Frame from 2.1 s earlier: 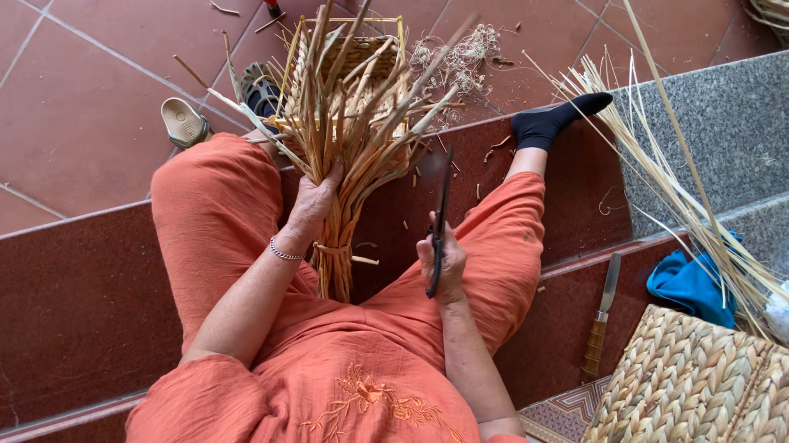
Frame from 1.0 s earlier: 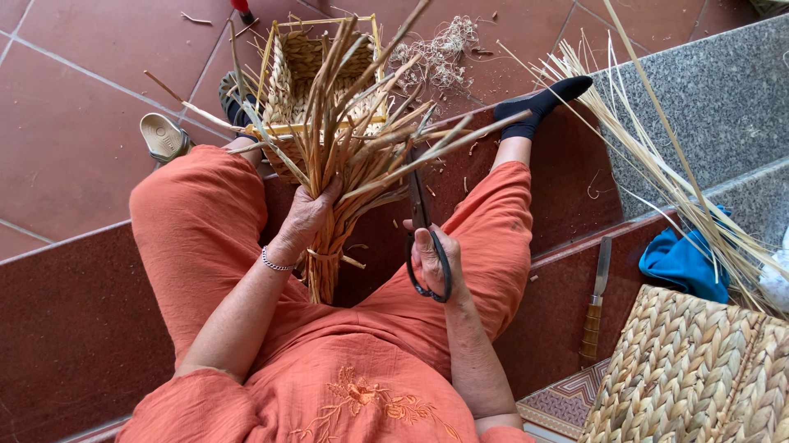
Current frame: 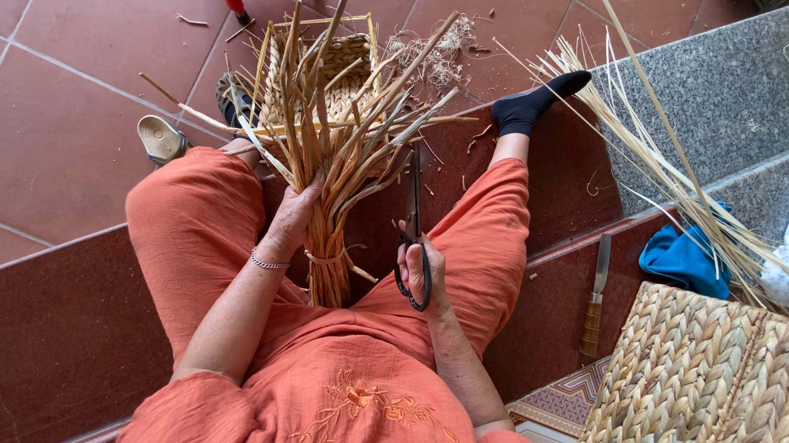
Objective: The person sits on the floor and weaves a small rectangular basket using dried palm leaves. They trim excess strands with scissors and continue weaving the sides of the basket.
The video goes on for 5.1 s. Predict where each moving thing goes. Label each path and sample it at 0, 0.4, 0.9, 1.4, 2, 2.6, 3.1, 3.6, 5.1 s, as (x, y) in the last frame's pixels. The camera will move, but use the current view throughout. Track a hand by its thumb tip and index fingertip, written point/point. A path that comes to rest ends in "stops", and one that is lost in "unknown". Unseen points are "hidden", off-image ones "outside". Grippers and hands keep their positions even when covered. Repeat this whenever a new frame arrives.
large black scissors: (414, 234) (413, 234) (410, 235) (412, 236) (411, 238) (408, 231) (422, 225) (427, 223) (434, 215)
left hand: (320, 169)/(330, 161) (324, 171)/(335, 168) (323, 171)/(335, 168) (353, 203)/(351, 182) (352, 199)/(351, 179) (352, 200)/(350, 179) (350, 195)/(345, 181) (347, 204)/(351, 179) (346, 194)/(344, 183)
right hand: (414, 248)/(403, 224) (415, 248)/(401, 226) (416, 247)/(394, 232) (419, 253)/(397, 232) (415, 249)/(394, 239) (397, 244)/(400, 214) (422, 228)/(405, 224) (420, 225)/(407, 215) (441, 213)/(411, 214)

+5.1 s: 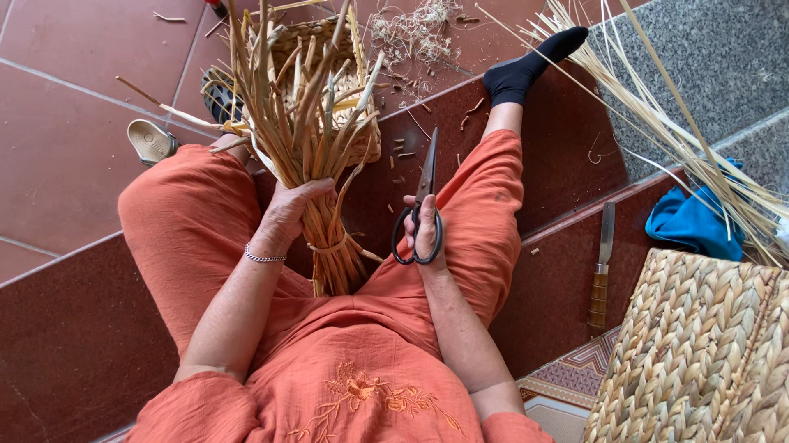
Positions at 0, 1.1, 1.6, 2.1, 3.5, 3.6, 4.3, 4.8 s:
tied bundle of dried palm leaves: (311, 172) (305, 164) (318, 171) (318, 169) (347, 178) (348, 177) (326, 169) (313, 160)
large black scissors: (424, 197) (382, 211) (390, 194) (390, 204) (468, 161) (471, 156) (475, 162) (418, 175)
left hand: (332, 182)/(329, 171) (326, 165)/(329, 156) (343, 177)/(343, 165) (344, 177)/(342, 163) (367, 197)/(357, 175) (368, 198)/(358, 175) (348, 177)/(345, 169) (318, 161)/(317, 150)
right hand: (431, 194)/(402, 198) (376, 242)/(379, 200) (376, 217)/(389, 180) (376, 233)/(386, 194) (458, 176)/(450, 154) (472, 171)/(454, 147) (466, 143)/(452, 155) (400, 185)/(424, 174)

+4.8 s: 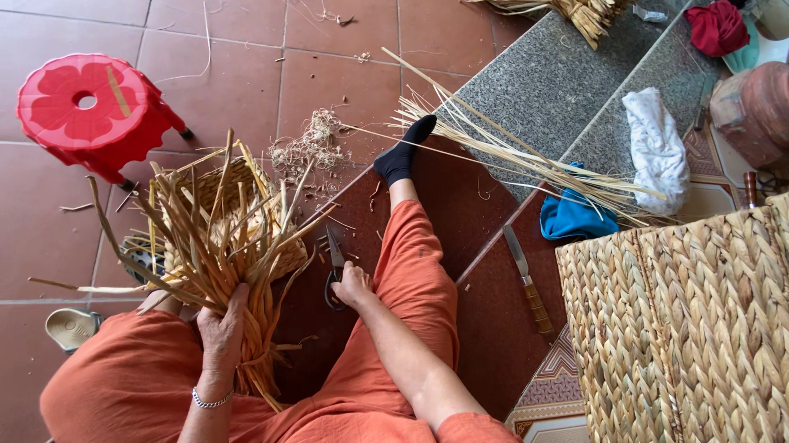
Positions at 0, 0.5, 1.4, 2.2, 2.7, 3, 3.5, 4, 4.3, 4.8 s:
tied bundle of dried palm leaves: (237, 285) (238, 287) (300, 272) (297, 288) (315, 271) (320, 278) (320, 279) (313, 282) (312, 281) (304, 279)
left hand: (241, 285)/(238, 276) (244, 290)/(237, 276) (287, 276)/(298, 270) (272, 280)/(275, 271) (325, 294)/(297, 261) (312, 319)/(284, 273) (323, 309)/(304, 301) (293, 288)/(307, 284) (294, 288)/(305, 285) (306, 292)/(300, 267)
right hand: (323, 277)/(342, 260) (322, 305)/(345, 287) (301, 284)/(301, 266) (307, 277)/(307, 258) (299, 290)/(300, 264) (307, 280)/(296, 263) (315, 273)/(328, 243) (321, 263)/(318, 252) (322, 264)/(319, 251) (315, 282)/(305, 268)

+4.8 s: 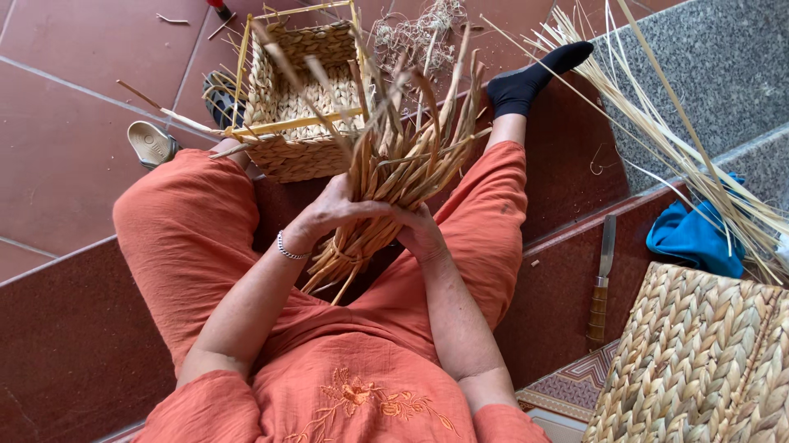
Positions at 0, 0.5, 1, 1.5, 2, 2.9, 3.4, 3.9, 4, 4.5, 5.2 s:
tied bundle of dried palm leaves: (382, 191) (382, 192) (380, 196) (368, 196) (361, 196) (277, 163) (245, 153) (260, 159) (266, 158) (285, 166) (300, 174)
large black scissors: hidden hidden hidden hidden hidden (402, 185) (396, 190) (407, 178) (408, 174) (374, 196) (394, 198)
left hand: (382, 205)/(382, 175) (379, 195)/(385, 174) (399, 227)/(403, 207) (392, 213)/(393, 208) (381, 221)/(387, 204) (310, 178)/(308, 166) (278, 160)/(278, 149) (290, 166)/(290, 155) (295, 167)/(295, 154) (312, 182)/(315, 171) (327, 191)/(329, 178)
right hand: (394, 199)/(387, 179) (430, 177)/(405, 161) (402, 191)/(386, 179) (423, 230)/(417, 223) (401, 181)/(402, 177) (376, 206)/(400, 189) (382, 215)/(406, 195) (392, 164)/(390, 168) (404, 172)/(388, 170) (384, 207)/(360, 194) (398, 202)/(376, 199)

